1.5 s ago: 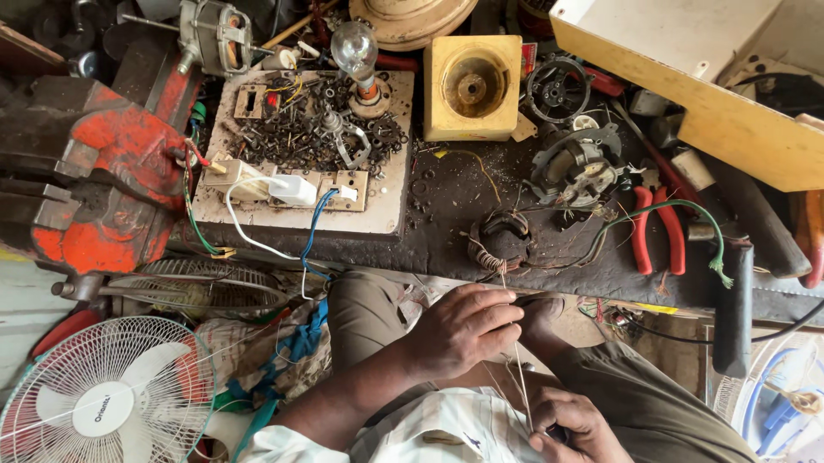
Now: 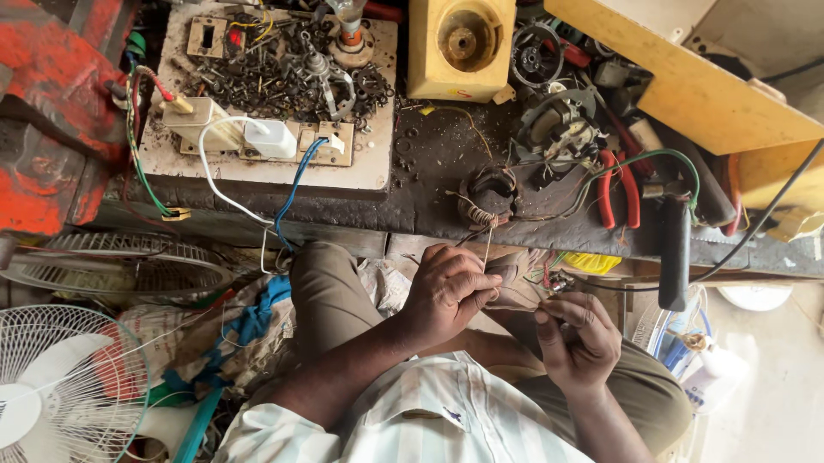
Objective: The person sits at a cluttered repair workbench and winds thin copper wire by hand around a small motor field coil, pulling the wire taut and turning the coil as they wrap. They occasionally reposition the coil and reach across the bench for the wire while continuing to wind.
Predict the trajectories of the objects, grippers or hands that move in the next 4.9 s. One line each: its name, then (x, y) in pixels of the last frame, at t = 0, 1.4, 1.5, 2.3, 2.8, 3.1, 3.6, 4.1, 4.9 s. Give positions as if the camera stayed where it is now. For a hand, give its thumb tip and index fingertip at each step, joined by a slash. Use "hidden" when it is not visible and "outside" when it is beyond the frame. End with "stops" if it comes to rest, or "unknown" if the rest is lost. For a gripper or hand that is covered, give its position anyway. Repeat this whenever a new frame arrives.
thin pale winding strand: (496, 277) (494, 256) (497, 255) (519, 246) (533, 241) (540, 245) (487, 245) hidden hidden
green lead wire: (657, 153) (525, 175) (463, 175) (410, 201) (396, 206) (387, 205) (385, 179) (379, 177) (376, 185)
left hand: (497, 292)/(496, 282) (485, 268)/(480, 227) (495, 260)/(488, 217) (469, 232)/(467, 183) (449, 229)/(458, 207) (440, 216)/(450, 202) (425, 197)/(435, 190) (419, 201)/(430, 197) (419, 206)/(429, 204)
right hand: (543, 308)/(548, 303) (510, 286)/(511, 280) (493, 286)/(496, 279) (532, 192)/(533, 184) (631, 172)/(632, 165) (631, 179)/(633, 174) (498, 329)/(496, 327) (464, 270)/(468, 258) (452, 281)/(453, 273)

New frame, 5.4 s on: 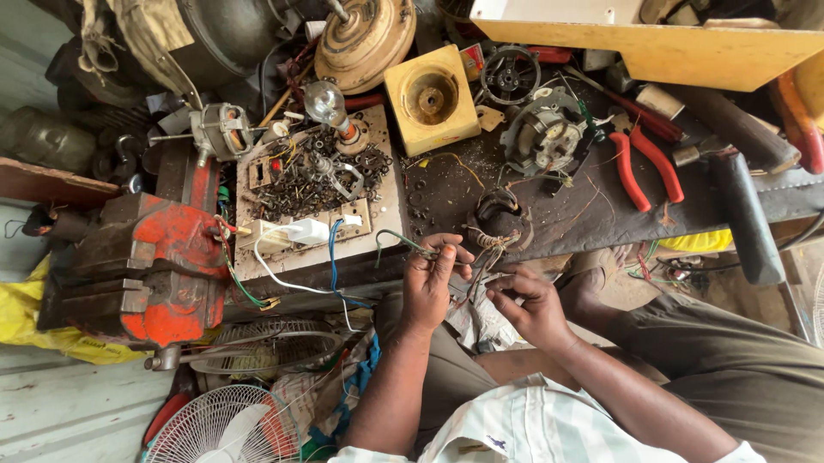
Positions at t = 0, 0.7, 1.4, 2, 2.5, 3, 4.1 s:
thin pale winding strand: (487, 273) (524, 287) (536, 290) (536, 287) (547, 286) stops
green lead wire: (404, 240) (408, 237) (437, 240) stops
left hand: (449, 249)/(459, 242) (449, 244)/(461, 238) (530, 343)/(519, 333) (572, 219)/(630, 147) (588, 32)/(559, 36) outside (530, 96)/outside
right hand: (489, 296)/(489, 286) (539, 344)/(541, 343) (556, 361)/(551, 349) (556, 359)/(553, 355) (569, 356)/(567, 353) (562, 351)/(563, 350) (583, 365)/(580, 361)

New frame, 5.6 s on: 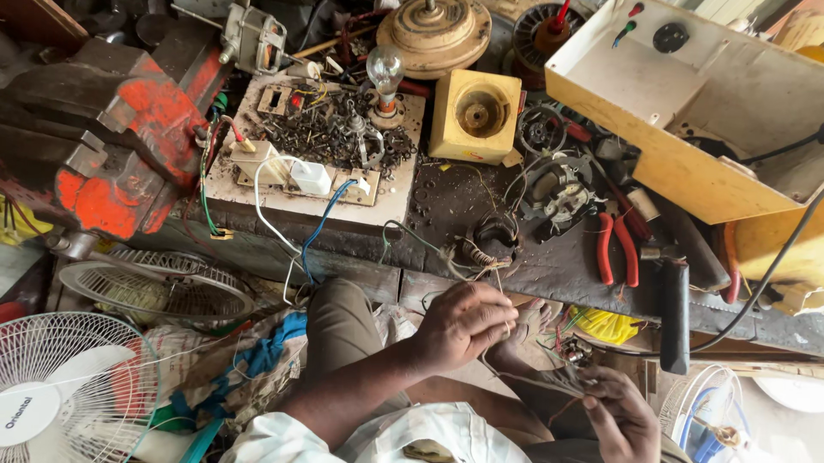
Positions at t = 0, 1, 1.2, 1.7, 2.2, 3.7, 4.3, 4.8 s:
thin pale winding strand: (496, 354) (511, 301) (516, 299) (507, 292) (497, 289) (490, 285) stops
left hand: (513, 331)/(514, 318) (495, 330)/(501, 316) (494, 327)/(498, 315) (491, 326)/(494, 314) (490, 329)/(492, 316) (487, 317)/(496, 304) (487, 318)/(498, 300) (487, 318)/(499, 286)
right hand: (591, 400)/(591, 394) (537, 232)/(539, 227) (543, 225)/(544, 217) (527, 238)/(524, 231) (511, 229)/(514, 221) (529, 307)/(521, 290) (508, 289)/(508, 279) (523, 298)/(526, 297)

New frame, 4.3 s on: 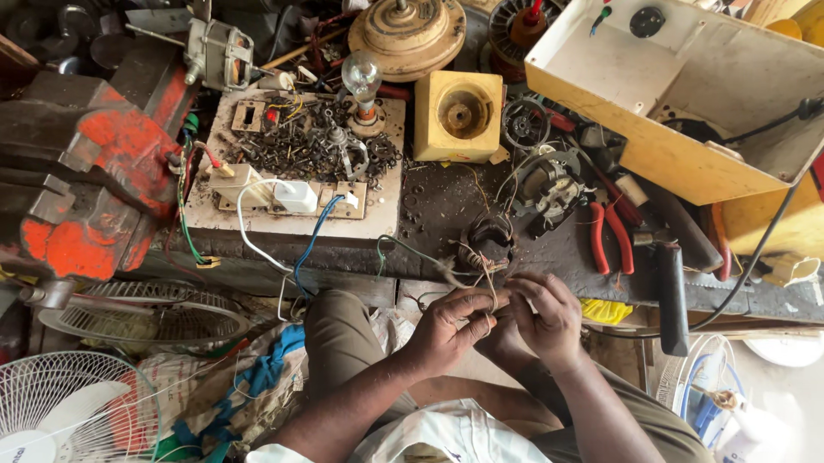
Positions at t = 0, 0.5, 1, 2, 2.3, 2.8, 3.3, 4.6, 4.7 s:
thin pale winding strand: (492, 289) (496, 287) (511, 306) (565, 369) (556, 380) (482, 280) (478, 280) (521, 310) (517, 310)
left hand: (493, 323)/(503, 303) (493, 322)/(502, 289) (488, 321)/(502, 286) (466, 318)/(476, 293) (468, 319)/(478, 293) (469, 318)/(476, 295) (467, 319)/(474, 296) stops
right hand: (511, 291)/(510, 282) (527, 299)/(530, 297) (564, 325)/(562, 318) (606, 442)/(604, 440) (662, 455)/(664, 448) (501, 300)/(505, 287) (494, 287)/(501, 280) (527, 328)/(547, 307) (503, 306)/(520, 291)

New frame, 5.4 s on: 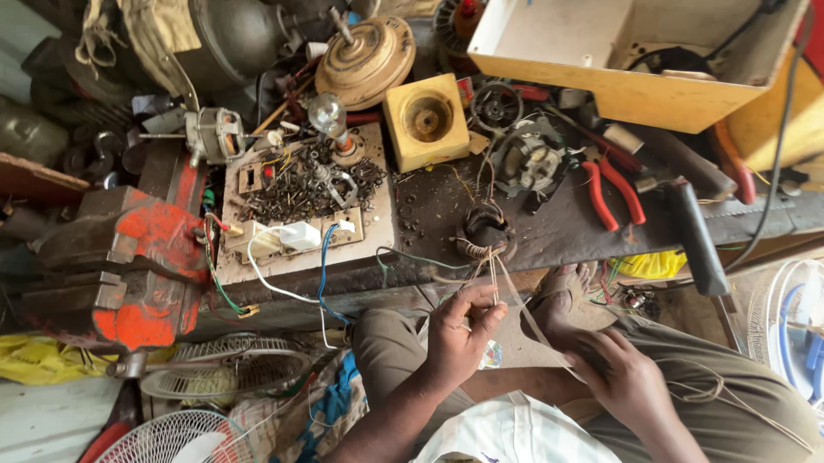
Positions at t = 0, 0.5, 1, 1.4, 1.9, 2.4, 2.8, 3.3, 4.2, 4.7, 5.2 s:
small motor field coil: (485, 233) (485, 233) (485, 233) (495, 227) (494, 220) (495, 223) (493, 224) (491, 226) (494, 228) (504, 232) (502, 228)
thin pale winding strand: (530, 322) (621, 343) (517, 276) (526, 334) (521, 322) (532, 330) (524, 327) (525, 315) (503, 312) (521, 321) (514, 307)
left hand: (501, 309)/(493, 289) (507, 299)/(501, 277) (485, 272)/(486, 256) (483, 269)/(486, 251) (492, 266)/(492, 252) (491, 272)/(497, 256) (491, 269)/(495, 255) (489, 268)/(499, 247) (493, 262)/(498, 244) (500, 271)/(502, 249) (496, 260)/(499, 243)
right hand: (572, 361)/(579, 345) (506, 296)/(507, 279) (527, 293)/(524, 280) (526, 286)/(520, 272) (523, 256)/(522, 245) (502, 231)/(506, 221) (492, 224)/(486, 211) (498, 224)/(497, 208) (522, 395)/(520, 388) (552, 424)/(553, 415) (530, 415)/(533, 408)

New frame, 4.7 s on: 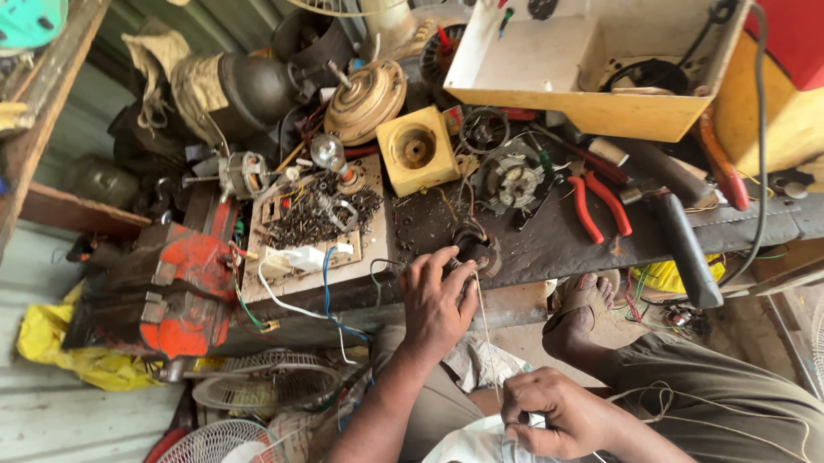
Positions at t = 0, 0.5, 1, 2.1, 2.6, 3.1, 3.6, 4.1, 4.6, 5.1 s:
thin pale winding strand: (488, 334) (481, 321) (483, 314) (500, 326) (497, 334) (492, 325) (486, 326) (490, 330) (497, 331) (504, 337)
left hand: (474, 287)/(472, 265) (475, 276)/(473, 260) (458, 297)/(443, 275) (475, 275)/(471, 259) (477, 276)/(468, 256) (479, 274)/(467, 256) (473, 275)/(466, 262) (474, 276)/(466, 260) (475, 349)/(480, 323) (491, 343)/(502, 329)
right hand: (513, 434)/(516, 426) (490, 424)/(498, 419) (497, 412)/(508, 409) (530, 406)/(536, 409) (527, 408)/(533, 412) (524, 407)/(528, 413) (506, 414)/(512, 418) (501, 402)/(507, 409) (513, 402)/(521, 406) (528, 411)/(538, 415)

